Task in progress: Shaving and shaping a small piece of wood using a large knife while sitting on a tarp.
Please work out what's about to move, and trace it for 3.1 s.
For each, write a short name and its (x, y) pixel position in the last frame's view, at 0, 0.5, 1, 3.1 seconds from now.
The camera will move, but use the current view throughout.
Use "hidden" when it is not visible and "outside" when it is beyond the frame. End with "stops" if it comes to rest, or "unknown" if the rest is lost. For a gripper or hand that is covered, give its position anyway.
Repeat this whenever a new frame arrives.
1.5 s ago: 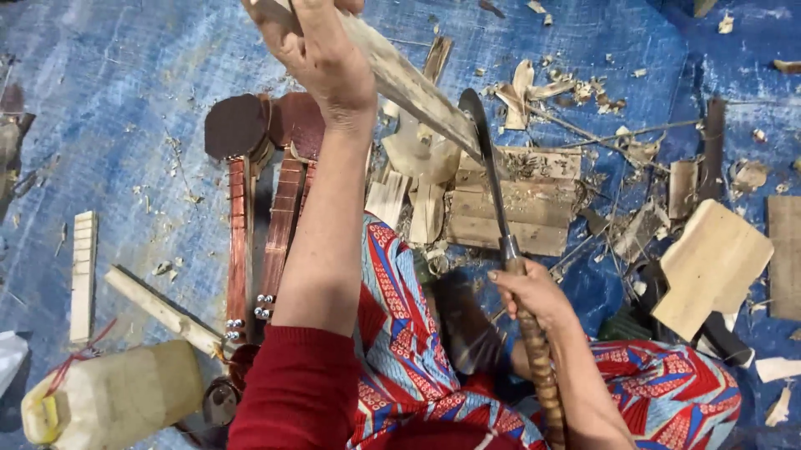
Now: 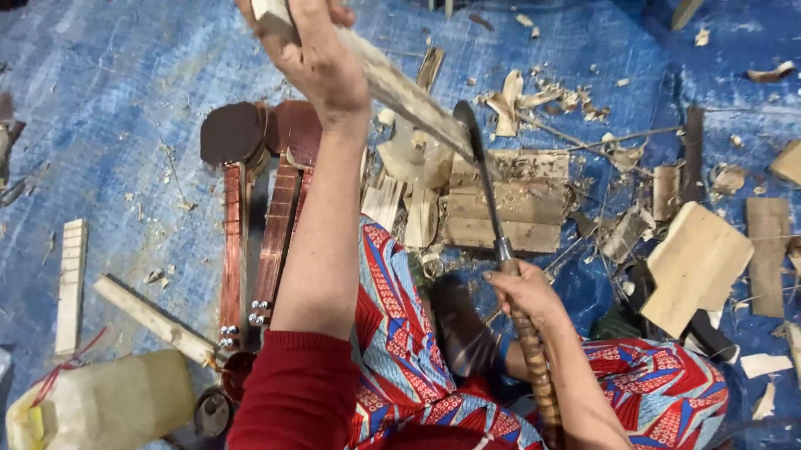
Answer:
long pale piece of wood: (384, 80) (385, 75) (386, 78) (391, 60)

